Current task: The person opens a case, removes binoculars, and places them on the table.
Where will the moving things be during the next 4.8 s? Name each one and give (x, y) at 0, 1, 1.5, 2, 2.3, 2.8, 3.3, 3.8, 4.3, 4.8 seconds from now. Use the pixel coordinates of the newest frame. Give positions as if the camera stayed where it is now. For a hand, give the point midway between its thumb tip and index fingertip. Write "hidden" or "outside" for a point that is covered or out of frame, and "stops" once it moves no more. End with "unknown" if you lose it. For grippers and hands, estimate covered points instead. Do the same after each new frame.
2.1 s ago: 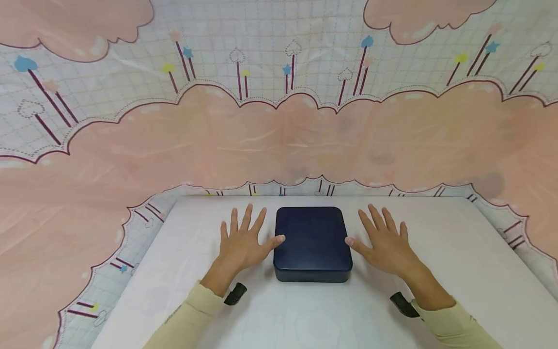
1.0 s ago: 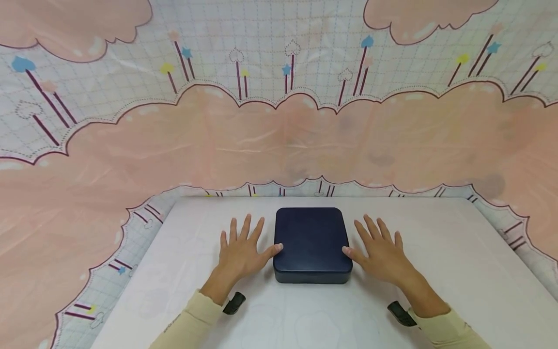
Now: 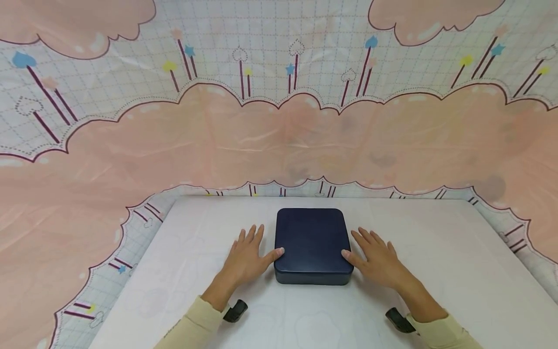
navy blue square lid: (313, 240) (312, 241) (312, 241) (312, 240) (313, 240) (309, 234) (300, 232) (285, 230) (269, 231) (252, 233)
left hand: (266, 237) (274, 245) (273, 250) (274, 250) (274, 247) (270, 242) (259, 239) (242, 238) (227, 239) (211, 242)
right hand: (341, 241) (339, 249) (339, 251) (339, 252) (340, 251) (338, 247) (330, 245) (316, 244) (302, 244) (286, 246)

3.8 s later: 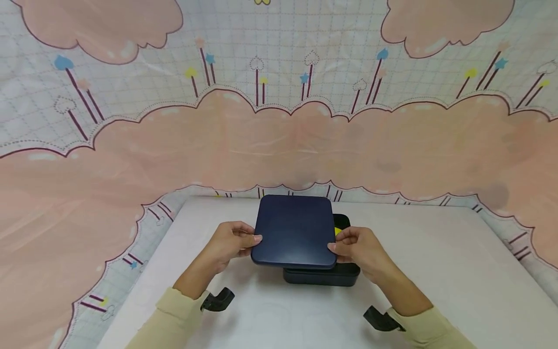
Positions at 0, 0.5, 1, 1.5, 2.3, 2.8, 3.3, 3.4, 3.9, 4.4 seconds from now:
navy blue square lid: (295, 230) (279, 230) (264, 231) (252, 234) (239, 237) (234, 239) (231, 240) (230, 240) (227, 243) (225, 244)
left hand: (253, 236) (239, 237) (224, 240) (211, 243) (199, 246) (195, 247) (192, 248) (191, 248) (189, 250) (187, 250)
right hand: (325, 244) (311, 243) (296, 244) (284, 246) (268, 250) (262, 251) (259, 252) (258, 253) (255, 257) (252, 259)

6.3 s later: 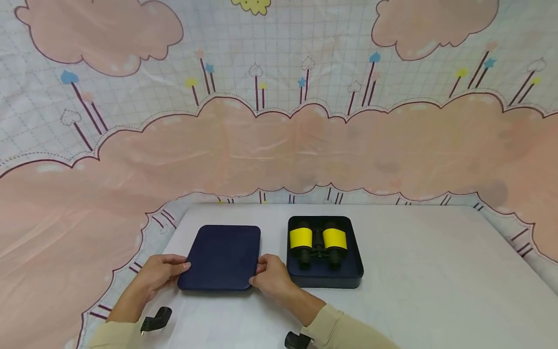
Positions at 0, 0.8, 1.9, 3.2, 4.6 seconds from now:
left hand: (185, 264) (187, 264) (186, 264) (229, 248) (286, 250)
right hand: (247, 272) (249, 271) (249, 269) (283, 248) (314, 237)

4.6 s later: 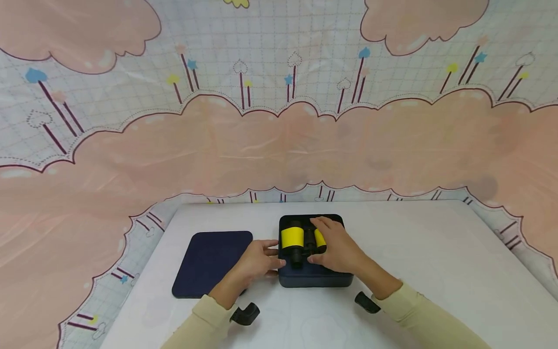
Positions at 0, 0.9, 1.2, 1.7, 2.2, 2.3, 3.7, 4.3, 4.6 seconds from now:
yellow and black binoculars: (310, 242) (309, 242) (309, 242) (309, 243) (309, 242) (309, 242) (316, 231) (327, 229) (337, 228)
right hand: (305, 238) (299, 244) (297, 243) (299, 244) (300, 244) (299, 244) (306, 234) (319, 231) (328, 230)

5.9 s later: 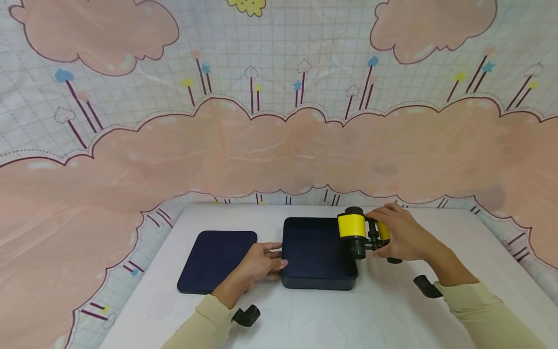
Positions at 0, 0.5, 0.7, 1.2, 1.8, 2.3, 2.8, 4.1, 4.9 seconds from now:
yellow and black binoculars: (371, 232) (385, 233) (390, 235) (400, 240) (405, 243) (403, 243) (402, 245) (400, 249) (401, 250)
right hand: (362, 234) (375, 237) (379, 238) (388, 243) (395, 246) (394, 246) (393, 249) (392, 252) (393, 254)

